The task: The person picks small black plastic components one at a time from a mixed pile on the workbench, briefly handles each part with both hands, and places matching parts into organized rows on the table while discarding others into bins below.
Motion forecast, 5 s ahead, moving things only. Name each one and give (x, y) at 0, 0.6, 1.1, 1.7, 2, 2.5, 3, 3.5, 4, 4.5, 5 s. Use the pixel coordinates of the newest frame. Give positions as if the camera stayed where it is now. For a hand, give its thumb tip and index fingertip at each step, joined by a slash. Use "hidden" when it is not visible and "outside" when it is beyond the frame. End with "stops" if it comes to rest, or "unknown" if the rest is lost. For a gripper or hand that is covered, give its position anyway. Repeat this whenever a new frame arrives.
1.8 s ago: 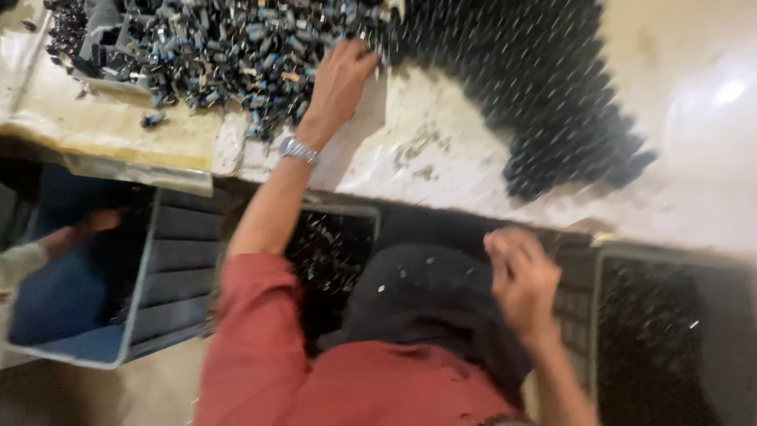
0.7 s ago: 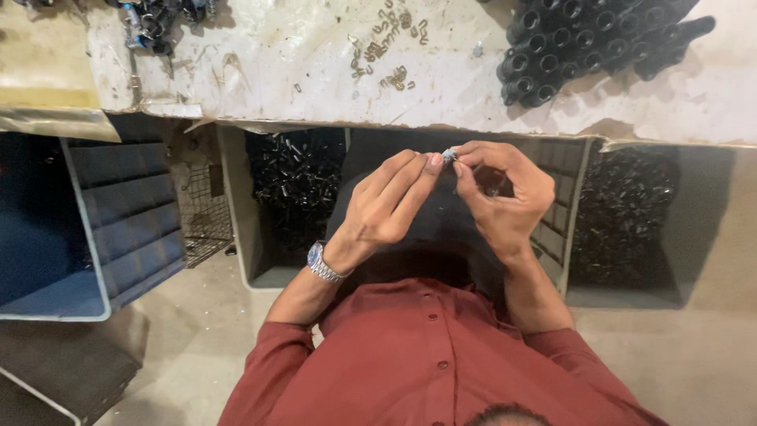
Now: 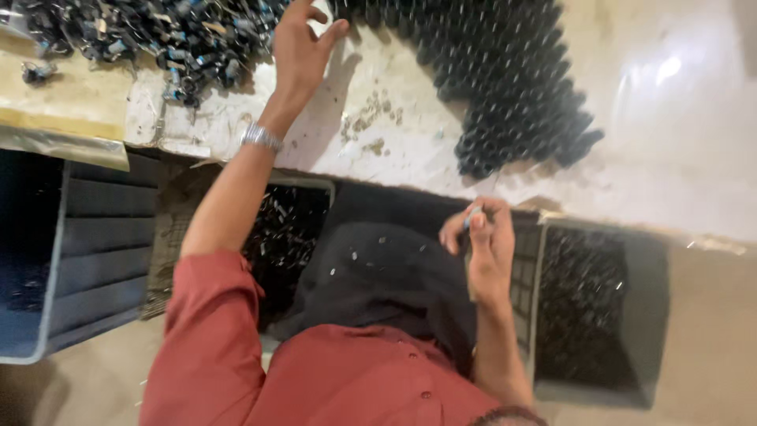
grey and blue wired component: (470, 221) (405, 229) hidden hidden hidden hidden hidden hidden hidden hidden hidden
grey and blue wired component: hidden hidden hidden hidden (263, 125) (385, 216) (400, 230) (422, 211) (415, 178) hidden hidden
black plastic tube housing: hidden hidden hidden hidden hidden hidden hidden outside (376, 190) (407, 194) hidden
left hand: (345, 29)/(328, 25) (390, 234)/(405, 206) (277, 220)/(297, 200) (253, 94)/(252, 74) (270, 98)/(271, 90) (367, 208)/(382, 216) (383, 239)/(381, 233) outside (388, 191)/(389, 163) (389, 203)/(407, 166) (266, 137)/(268, 134)
right hand: (476, 211)/(467, 204) (420, 239)/(421, 231) (373, 212)/(386, 175) (422, 222)/(418, 209) (410, 223)/(409, 214) (407, 221)/(411, 213) (402, 229)/(403, 201) (426, 212)/(422, 201) (426, 191)/(424, 180) (407, 200)/(415, 195) (357, 174)/(355, 141)

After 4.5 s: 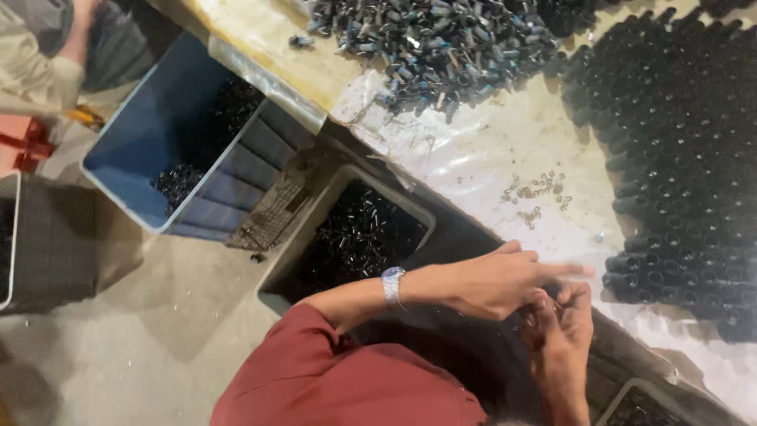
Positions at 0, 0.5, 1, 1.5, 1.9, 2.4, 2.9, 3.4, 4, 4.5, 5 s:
grey and blue wired component: hidden hidden hidden hidden (536, 280) (529, 303) (584, 322) (558, 308) hidden hidden hidden
black plastic tube housing: hidden hidden hidden hidden hidden hidden (578, 81) (534, 285) (409, 238) hidden hidden
left hand: (535, 290)/(570, 267) (442, 175)/(443, 173) (443, 140)/(457, 133) (515, 221)/(523, 217) (520, 278)/(533, 277) (515, 302)/(513, 303) (585, 91)/(589, 67) (520, 278)/(554, 247) (423, 248)/(445, 236) (459, 140)/(470, 128) (481, 189)/(500, 178)
right hand: (540, 293)/(551, 293) (508, 247)/(523, 218) (538, 248)/(542, 242) (563, 280)/(565, 270) (545, 285)/(548, 287) (528, 304)/(534, 295) (595, 322)/(584, 308) (565, 327)/(564, 316) (500, 284)/(522, 263) (554, 282)/(561, 274) (553, 287)/(559, 285)

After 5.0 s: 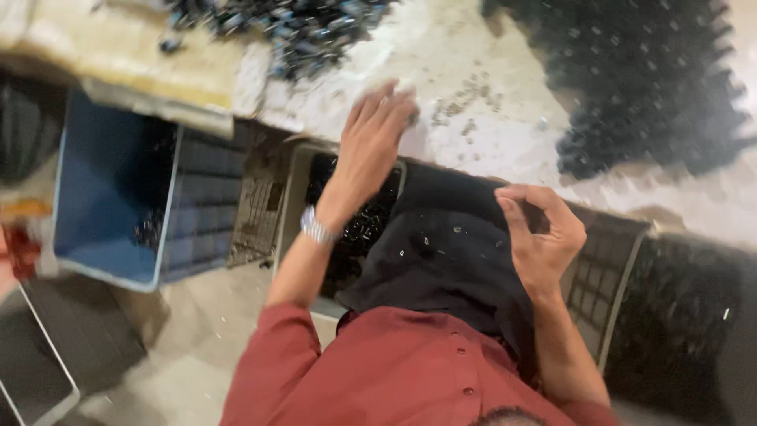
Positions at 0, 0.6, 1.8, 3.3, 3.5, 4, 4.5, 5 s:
grey and blue wired component: (412, 118) (491, 212) (490, 220) hidden hidden hidden hidden hidden
grey and blue wired component: hidden hidden hidden hidden hidden (384, 78) (439, 125) (511, 187)
left hand: (403, 125)/(414, 106) (480, 218)/(481, 204) (476, 215)/(491, 203) (375, 197)/(391, 191) (339, 176)/(357, 164) (366, 93)/(371, 81) (404, 62)/(398, 53) (496, 205)/(509, 184)
right hand: (504, 195)/(508, 192) (494, 217)/(497, 199) (486, 230)/(487, 228) (476, 202)/(489, 191) (470, 197)/(476, 167) (478, 186)/(486, 160) (507, 195)/(505, 180) (519, 195)/(524, 188)

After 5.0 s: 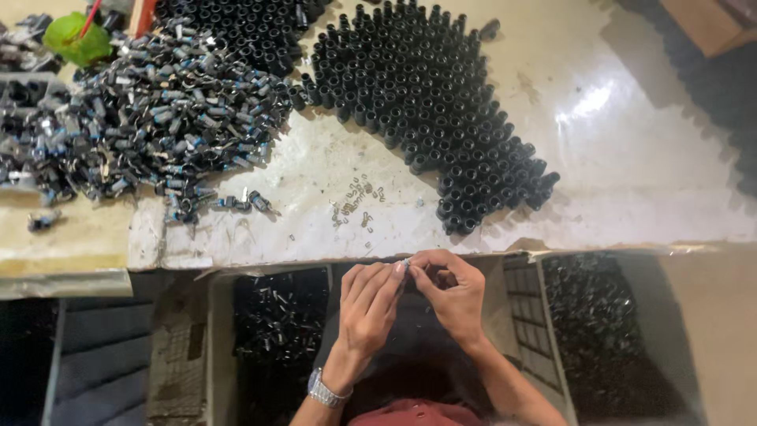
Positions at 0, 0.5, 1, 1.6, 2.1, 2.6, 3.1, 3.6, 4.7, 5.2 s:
grey and blue wired component: (405, 264) (400, 267) (395, 271) (402, 276) (467, 269) (411, 264) (408, 282) (373, 326) hidden hidden
black plastic tube housing: hidden hidden hidden hidden (293, 91) (369, 259) (398, 277) (347, 315) hidden hidden
grey and blue wired component: (259, 202) (259, 202) (259, 202) (259, 202) (259, 202) (259, 202) (259, 202) (259, 202) (276, 210) (369, 262)
left hand: (397, 283)/(399, 264) (404, 283)/(414, 266) (397, 278)/(386, 271) (385, 295)/(391, 285) (312, 90)/(294, 87) (381, 257)/(365, 259) (396, 282)/(406, 259) (353, 325)/(356, 284) (267, 212)/(266, 195) (352, 256)/(366, 253)
right hand: (415, 268)/(416, 261) (431, 248)/(430, 252) (412, 268)/(415, 263) (412, 274)/(407, 268) (458, 267)/(450, 259) (423, 269)/(413, 255) (418, 289)/(418, 280) (385, 299)/(379, 295) (380, 238)/(381, 229) (406, 253)/(405, 246)

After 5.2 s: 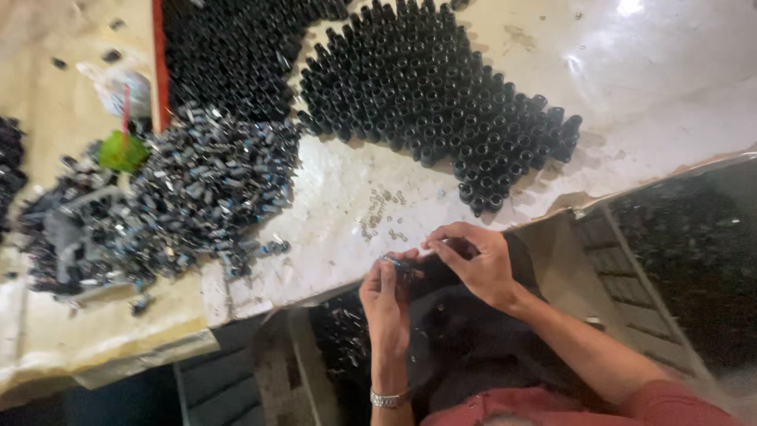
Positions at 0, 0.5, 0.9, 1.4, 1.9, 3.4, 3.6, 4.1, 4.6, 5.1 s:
grey and blue wired component: (399, 265) (423, 266) (429, 265) (445, 261) (463, 265) (474, 273) (493, 259) (488, 240) (440, 278) hidden
black plastic tube housing: hidden hidden hidden hidden hidden hidden hidden (350, 196) (426, 275) (367, 341)
left hand: (384, 263)/(398, 256) (425, 272)/(414, 268) (423, 276)/(421, 262) (448, 271)/(436, 254) (460, 274)/(447, 258) (453, 299)/(465, 273) (368, 221)/(379, 198) (367, 180)/(357, 169) (428, 275)/(423, 250) (371, 324)/(370, 292)
right hand: (434, 245)/(431, 238) (434, 267)/(435, 261) (443, 261)/(441, 257) (486, 257)/(493, 250) (487, 254)/(492, 250) (478, 273)/(470, 269) (499, 259)/(498, 253) (497, 252)/(488, 235) (458, 285)/(444, 271) (409, 298)/(406, 278)

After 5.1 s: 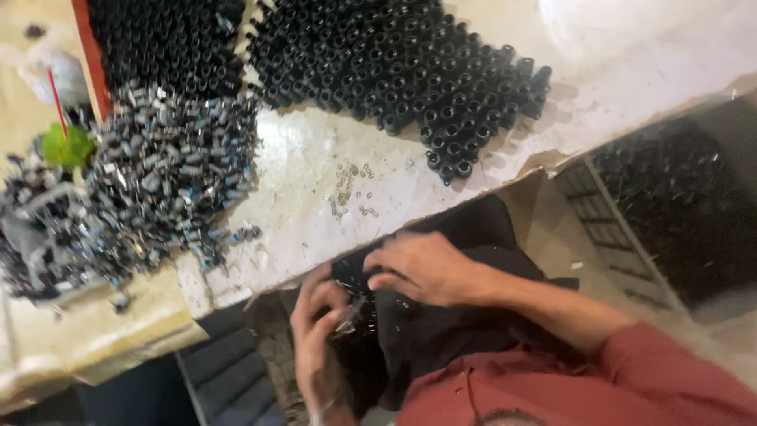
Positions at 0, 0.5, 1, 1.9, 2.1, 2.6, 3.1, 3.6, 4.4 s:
grey and blue wired component: (245, 234) (271, 222) (265, 219) (379, 230) (386, 230) (403, 228) (406, 230) (418, 249) (494, 224)
left hand: (348, 300)/(344, 269) (264, 234)/(257, 210) (264, 226)/(254, 218) (389, 231)/(387, 216) (393, 235)/(395, 215) (401, 235)/(406, 225) (401, 222)/(411, 219) (420, 250)/(413, 250) (259, 74)/(236, 68)
right hand: (383, 271)/(380, 252) (380, 224)/(372, 203) (378, 232)/(359, 202) (427, 215)/(426, 208) (432, 219)/(426, 204) (424, 232)/(418, 220) (416, 219)/(416, 212) (429, 242)/(422, 233) (501, 232)/(491, 205)

